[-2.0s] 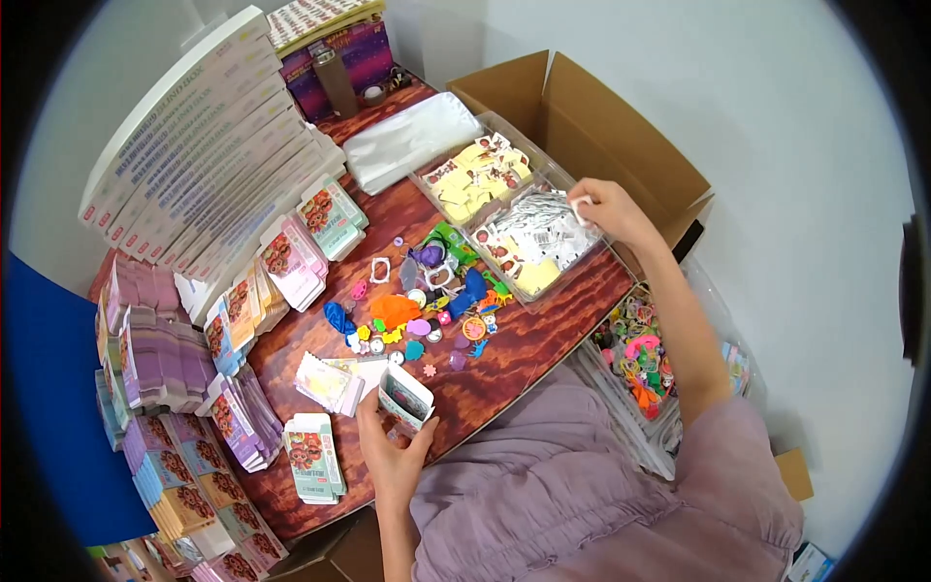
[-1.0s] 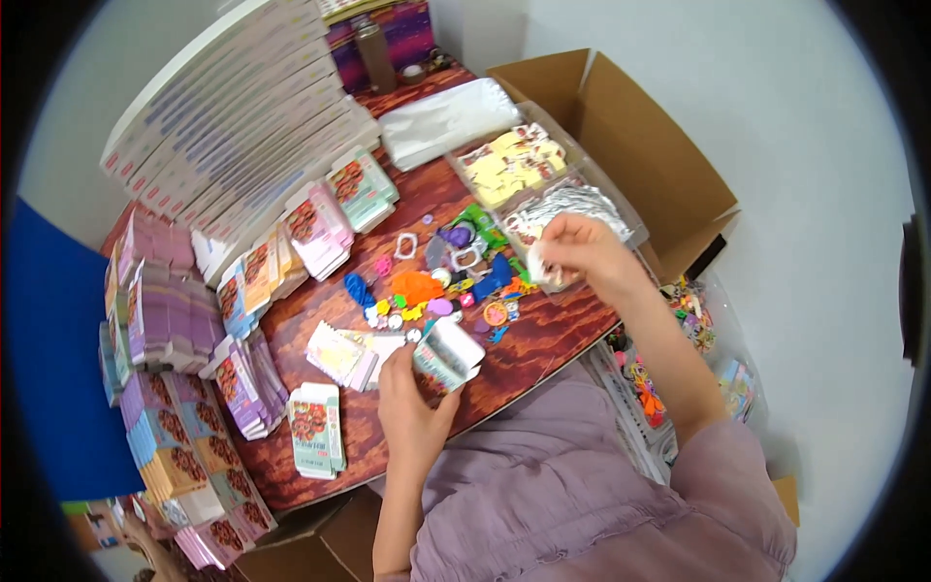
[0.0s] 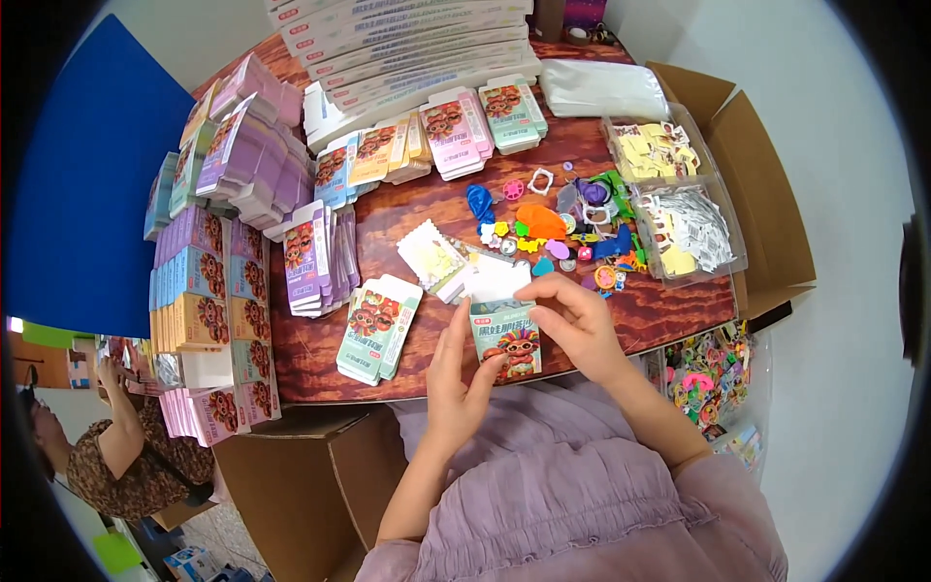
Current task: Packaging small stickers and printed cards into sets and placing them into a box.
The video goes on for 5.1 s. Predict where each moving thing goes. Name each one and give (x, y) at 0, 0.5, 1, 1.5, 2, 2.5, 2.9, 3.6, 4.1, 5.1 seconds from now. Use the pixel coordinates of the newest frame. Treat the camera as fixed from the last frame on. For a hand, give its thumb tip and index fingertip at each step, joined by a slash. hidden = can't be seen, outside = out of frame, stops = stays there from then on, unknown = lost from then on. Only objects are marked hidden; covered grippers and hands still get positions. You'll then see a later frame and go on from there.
mint green printed carton: (505, 339) (510, 362) (512, 369) (504, 380) (339, 382) (327, 381) (306, 366) stops
mint green printed carton: (375, 330) (375, 330) (375, 330) (375, 330) (375, 330) (375, 330) (365, 333) (460, 368) (478, 349) (493, 373)
left hand: (498, 355)/(466, 305) (501, 367)/(477, 320) (501, 375)/(468, 314) (490, 382)/(483, 337) (319, 370)/(312, 343) (305, 366)/(296, 341) (352, 360)/(326, 330) (481, 381)/(476, 347) (450, 366)/(447, 331) (466, 381)/(453, 335)
right hand: (531, 313)/(523, 294) (526, 337)/(520, 330) (525, 338)/(520, 333) (519, 357)/(502, 342) (394, 337)/(391, 319) (390, 331)/(382, 299) (386, 338)/(367, 298) (476, 351)/(468, 317) (500, 326)/(489, 315) (497, 331)/(496, 332)

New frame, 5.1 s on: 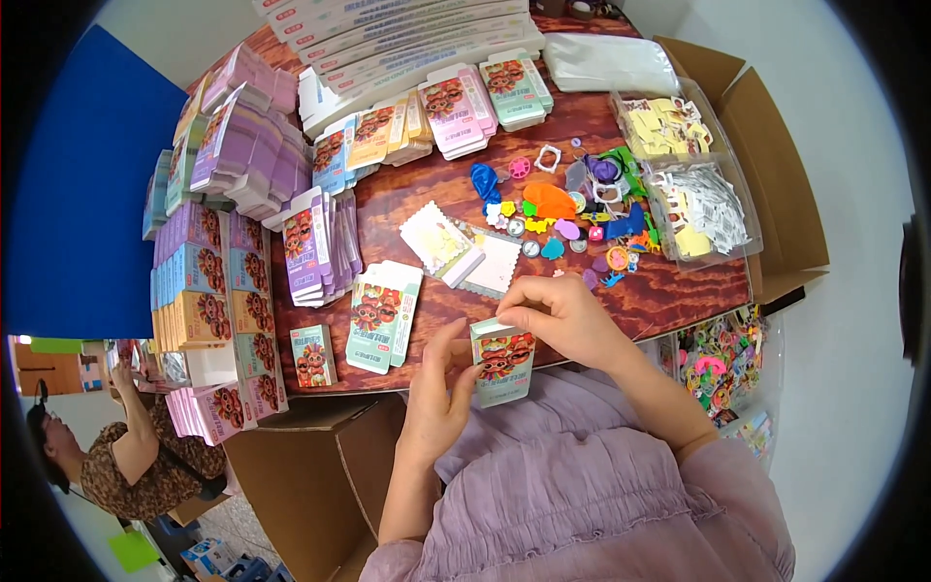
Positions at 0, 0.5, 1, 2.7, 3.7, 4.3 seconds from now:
mint green printed carton: (502, 361) (500, 352) (503, 375) (511, 405) (507, 389) (499, 371)
left hand: (475, 368)/(460, 321) (481, 361)/(464, 323) (484, 373)/(482, 333) (503, 377)/(499, 371) (467, 373)/(530, 366) (463, 360)/(512, 341)
right hand: (505, 317)/(505, 317) (514, 321)/(521, 288) (521, 315)/(524, 310) (529, 382)/(519, 370) (523, 341)/(515, 339) (524, 339)/(519, 315)

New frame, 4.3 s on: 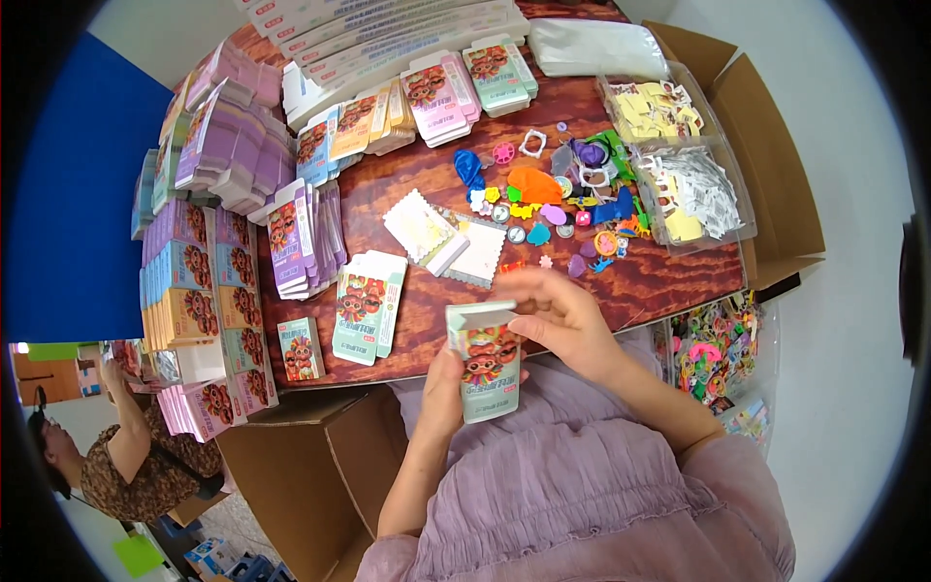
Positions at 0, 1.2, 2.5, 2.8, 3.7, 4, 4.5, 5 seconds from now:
mint green printed carton: (486, 361) (504, 356) (404, 305) (411, 300) (450, 308) (442, 299) (437, 301) (432, 304)
yellow printed card packet: (417, 227) (417, 227) (401, 220) (445, 219) (466, 285) (448, 296) (441, 302) (438, 306)
left hand: (448, 350)/(500, 330) (488, 369)/(465, 314) (434, 335)/(379, 290) (436, 334)/(377, 287) (462, 336)/(423, 279) (467, 333)/(415, 280) (462, 339)/(413, 282) (458, 345)/(409, 290)
right hand: (510, 328)/(504, 303) (514, 311)/(513, 311) (410, 217)/(403, 189) (449, 200)/(455, 184) (488, 304)/(484, 270) (494, 311)/(493, 267) (594, 205)/(602, 204) (620, 176)/(621, 180)

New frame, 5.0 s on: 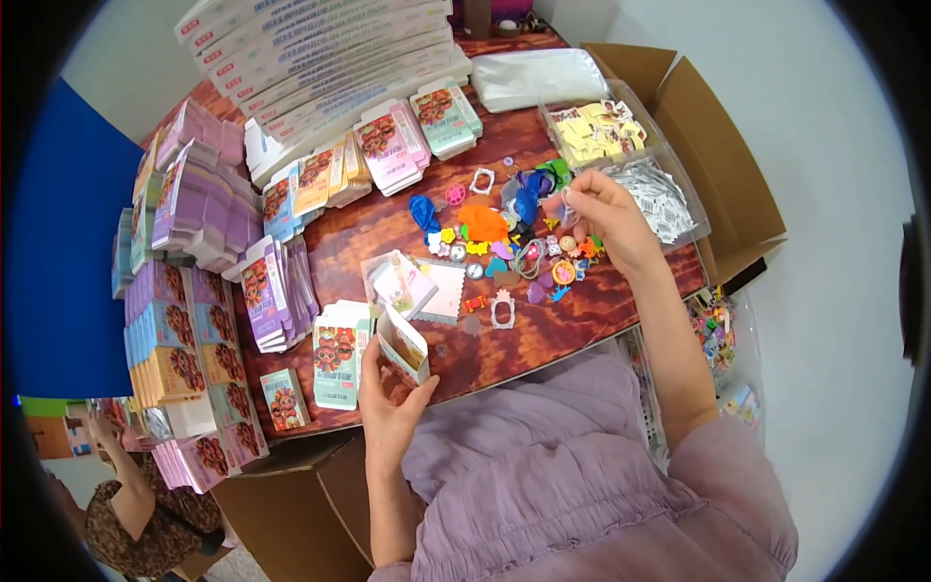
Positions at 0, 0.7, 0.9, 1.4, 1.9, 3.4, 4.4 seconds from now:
mint green printed carton: (403, 345) (414, 351) (434, 351) (442, 345) (457, 316) (467, 319) (478, 323)
small translucent purple trinket: (561, 208) (508, 262) (492, 278) (457, 314) hidden hidden hidden
left hand: (432, 381)/(380, 334) (439, 384)/(392, 337) (440, 382)/(402, 336) (455, 365)/(418, 322) (480, 351)/(439, 303) (480, 352)/(441, 300) (488, 359)/(452, 302)
right hand: (566, 201)/(567, 204) (467, 308)/(471, 296) (468, 302)/(474, 286) (456, 323)/(448, 301) (486, 324)/(468, 296) (640, 185)/(645, 186) (661, 188)/(661, 188)

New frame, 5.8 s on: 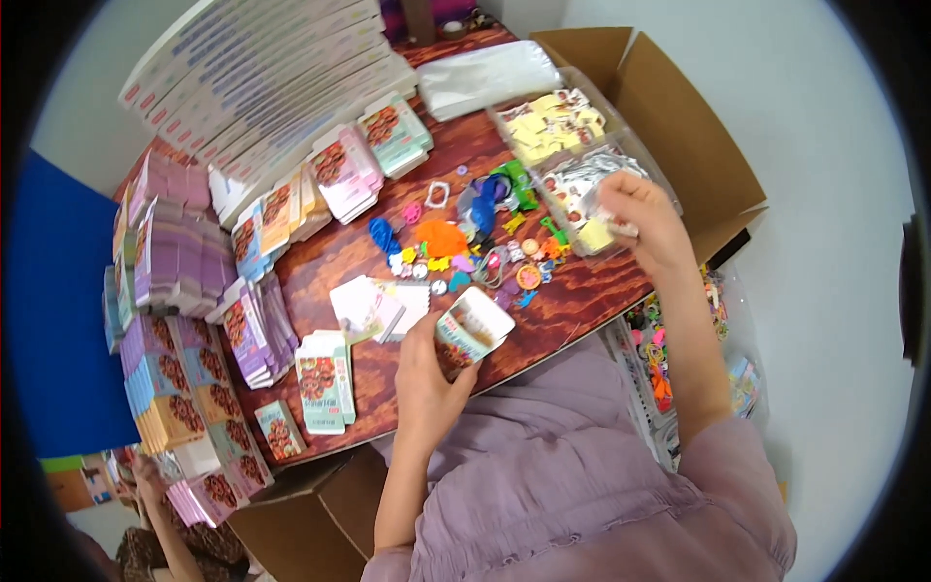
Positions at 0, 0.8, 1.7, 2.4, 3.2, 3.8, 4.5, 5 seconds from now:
mint green printed carton: (471, 330) (416, 368) (431, 377) (449, 390) (448, 403) (274, 431) stops
mint green printed carton: (321, 381) (321, 381) (321, 381) (321, 381) (321, 381) (321, 381) (418, 413) (436, 375)
small white sticker packet: (611, 215) (416, 345) hidden hidden hidden hidden hidden hidden
left hand: (472, 365)/(437, 317) (435, 379)/(387, 343) (433, 391)/(390, 354) (441, 399)/(401, 355) (438, 409)/(426, 368) (270, 439)/(249, 430) (442, 423)/(431, 386) (402, 398)/(405, 364)
right hand: (594, 198)/(592, 200) (419, 346)/(421, 333) (451, 352)/(437, 338) (447, 358)/(447, 353) (466, 381)/(448, 371) (332, 383)/(309, 358) (406, 414)/(406, 395) (433, 354)/(422, 342)

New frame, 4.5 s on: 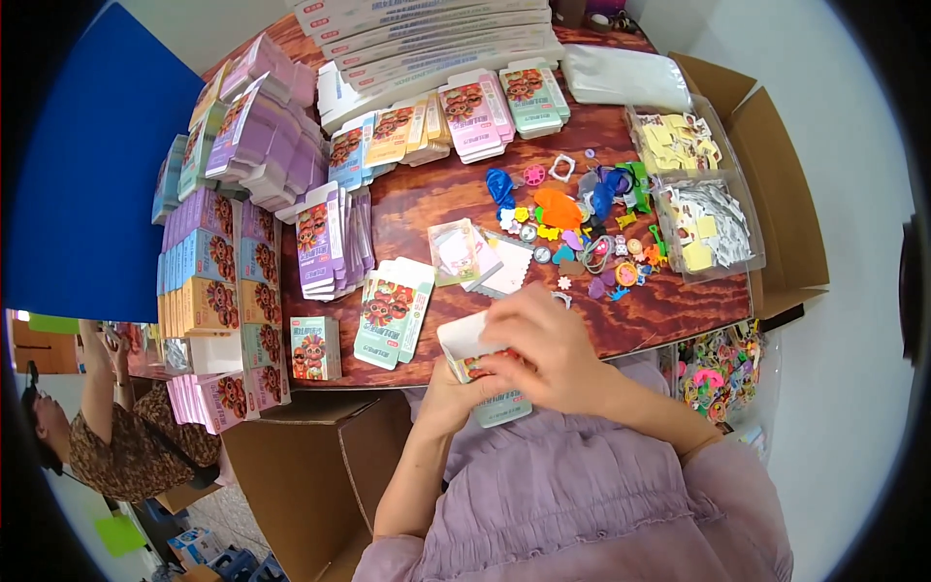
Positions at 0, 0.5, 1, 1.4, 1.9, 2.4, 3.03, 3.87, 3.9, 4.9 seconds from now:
mint green printed carton: (484, 371) (514, 338) (514, 362) (521, 364) (515, 374) (435, 318) (446, 327) (473, 326) (471, 324) (495, 330)
pink and green card packet: (454, 252) (454, 252) (454, 252) (454, 252) (454, 252) (444, 246) (471, 237) hidden hidden hidden
pale looped bands: (598, 253) (598, 253) (598, 253) (598, 253) (598, 253) (598, 253) (598, 253) hidden hidden (581, 298)
left hand: (508, 388)/(505, 348) (478, 350)/(487, 318) (492, 367)/(477, 330) (497, 367)/(484, 316) (486, 369)/(489, 321) (470, 347)/(410, 304) (466, 359)/(413, 316) (486, 352)/(448, 306) (488, 352)/(450, 305) (497, 360)/(465, 308)
right hand: (486, 367)/(493, 347) (531, 315)/(523, 299) (530, 340)/(528, 332) (529, 328)/(530, 324) (535, 343)/(525, 330) (454, 280)/(446, 239) (484, 216)/(494, 214) (565, 279)/(553, 246) (574, 271)/(565, 243) (562, 290)/(568, 286)

